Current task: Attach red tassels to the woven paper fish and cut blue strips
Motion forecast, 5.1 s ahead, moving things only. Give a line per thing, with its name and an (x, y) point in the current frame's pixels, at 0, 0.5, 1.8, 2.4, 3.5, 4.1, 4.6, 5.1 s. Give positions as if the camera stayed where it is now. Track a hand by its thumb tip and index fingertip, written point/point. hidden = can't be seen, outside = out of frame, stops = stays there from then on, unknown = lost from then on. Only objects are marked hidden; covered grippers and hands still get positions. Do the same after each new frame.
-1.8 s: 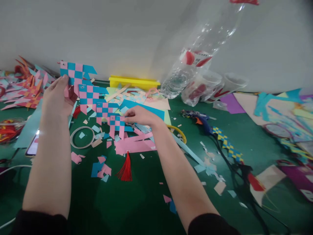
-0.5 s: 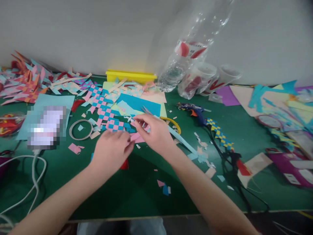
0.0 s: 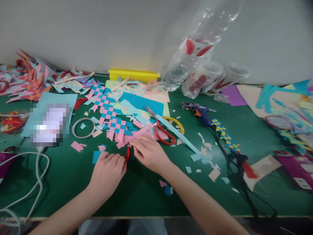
left hand: (122, 160)/(122, 166) (121, 161)/(121, 166) (131, 154)/(132, 159) (129, 154)/(131, 158) (132, 155)/(133, 159) (132, 155)/(133, 163) (130, 154)/(132, 161) (130, 153)/(131, 160)
right hand: (136, 147)/(129, 146) (133, 152)/(131, 154) (134, 154)/(131, 156) (134, 153)/(133, 156) (136, 154)/(136, 158) (138, 153)/(137, 158) (145, 143)/(143, 146) (147, 148)/(145, 157)

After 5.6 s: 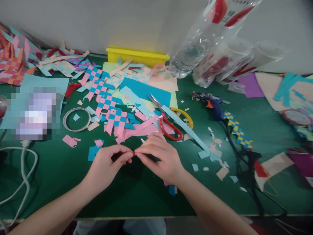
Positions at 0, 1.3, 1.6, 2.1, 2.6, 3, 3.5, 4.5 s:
left hand: (131, 152)/(133, 160) (131, 153)/(133, 151) (132, 154)/(135, 151) (132, 155)/(137, 160) (133, 155)/(137, 161) (131, 154)/(136, 159) stops
right hand: (139, 151)/(137, 155) (140, 147)/(139, 148) (142, 145)/(137, 146) (141, 148)/(133, 147) (141, 148)/(134, 148) (140, 150)/(132, 150) (139, 154)/(133, 154) (169, 126)/(167, 129)

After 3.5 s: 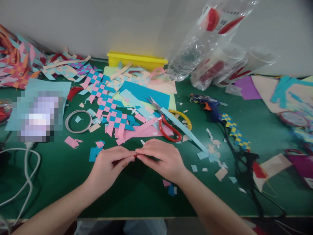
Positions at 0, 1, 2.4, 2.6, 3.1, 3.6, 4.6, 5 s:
red tassel: (131, 157) (130, 158) (126, 154) (127, 156) (125, 162) stops
thin roll of white tape: (79, 121) (79, 121) (79, 121) (79, 121) (79, 121) (80, 120) (118, 132) (115, 132)
left hand: (131, 157)/(138, 160) (132, 158)/(136, 158) (131, 157)/(132, 148) (134, 159)/(133, 157) (96, 137)/(98, 130) (80, 133)/(81, 135) (121, 148)/(125, 147) (121, 146)/(126, 145)
right hand: (139, 155)/(134, 155) (168, 128)/(166, 130) unknown

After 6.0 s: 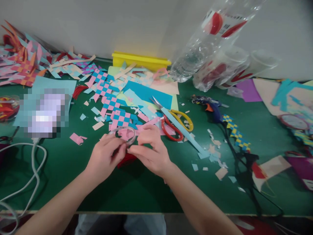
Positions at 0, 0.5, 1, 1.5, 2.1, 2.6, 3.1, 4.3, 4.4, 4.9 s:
pink and blue woven paper fish chain: (109, 99) (109, 99) (109, 100) (109, 97) (108, 96) (106, 94) stops
red tassel: (127, 159) (127, 159) (127, 159) (127, 159) (127, 158) (113, 91) (109, 103) (106, 103) stops
thin roll of white tape: (123, 136) (87, 118) stops
left hand: (122, 142)/(125, 147) (112, 130)/(112, 120) (121, 137)/(123, 125) (122, 117)/(123, 114) (119, 114)/(119, 113) (118, 113)/(118, 113) (115, 110)/(115, 112) (116, 110)/(114, 114) (116, 111)/(114, 114) (118, 113)/(116, 114)
right hand: (133, 146)/(131, 151) (145, 128)/(148, 120) (137, 126)/(129, 115) (135, 118)/(124, 104) (145, 151)/(132, 144) (121, 109)/(130, 94) (118, 111)/(123, 102) (122, 112)/(123, 105) (123, 111)/(122, 108) (121, 117)/(119, 119)

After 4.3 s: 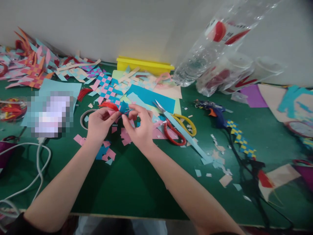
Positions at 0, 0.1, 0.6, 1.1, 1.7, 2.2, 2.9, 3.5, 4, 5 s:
red tassel: (110, 106) (109, 106) (110, 107) (112, 108) (112, 107) (113, 109) (112, 109) (111, 108) (112, 110) (132, 135)
left hand: (120, 113)/(118, 117) (120, 113)/(118, 117) (122, 116)/(120, 116) (123, 116)/(122, 118) (122, 116)/(119, 120) (122, 117)/(121, 120) (122, 115)/(121, 118) (122, 115)/(122, 116) (123, 116)/(122, 120) (128, 129)/(131, 131)
right hand: (125, 115)/(127, 108) (127, 114)/(126, 111) (125, 120)/(123, 121) (126, 117)/(124, 119) (125, 119)/(123, 122) (126, 117)/(125, 119) (125, 116)/(125, 116) (126, 116)/(126, 119) (126, 118)/(126, 120) (133, 128)/(133, 128)

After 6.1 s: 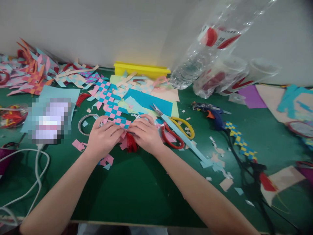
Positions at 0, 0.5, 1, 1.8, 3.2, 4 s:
red tassel: (131, 142) (132, 142) (129, 142) (129, 139) (133, 134) (134, 131)
left hand: (121, 133)/(125, 133) (121, 131)/(124, 132) (121, 129)/(122, 132) (119, 129)/(124, 130) (120, 126)/(122, 126) (118, 126)/(117, 113)
right hand: (131, 130)/(126, 132) (129, 129)/(126, 131) (129, 129)/(125, 130) (130, 127)/(125, 129) (129, 126)/(126, 126) (132, 122)/(128, 122)

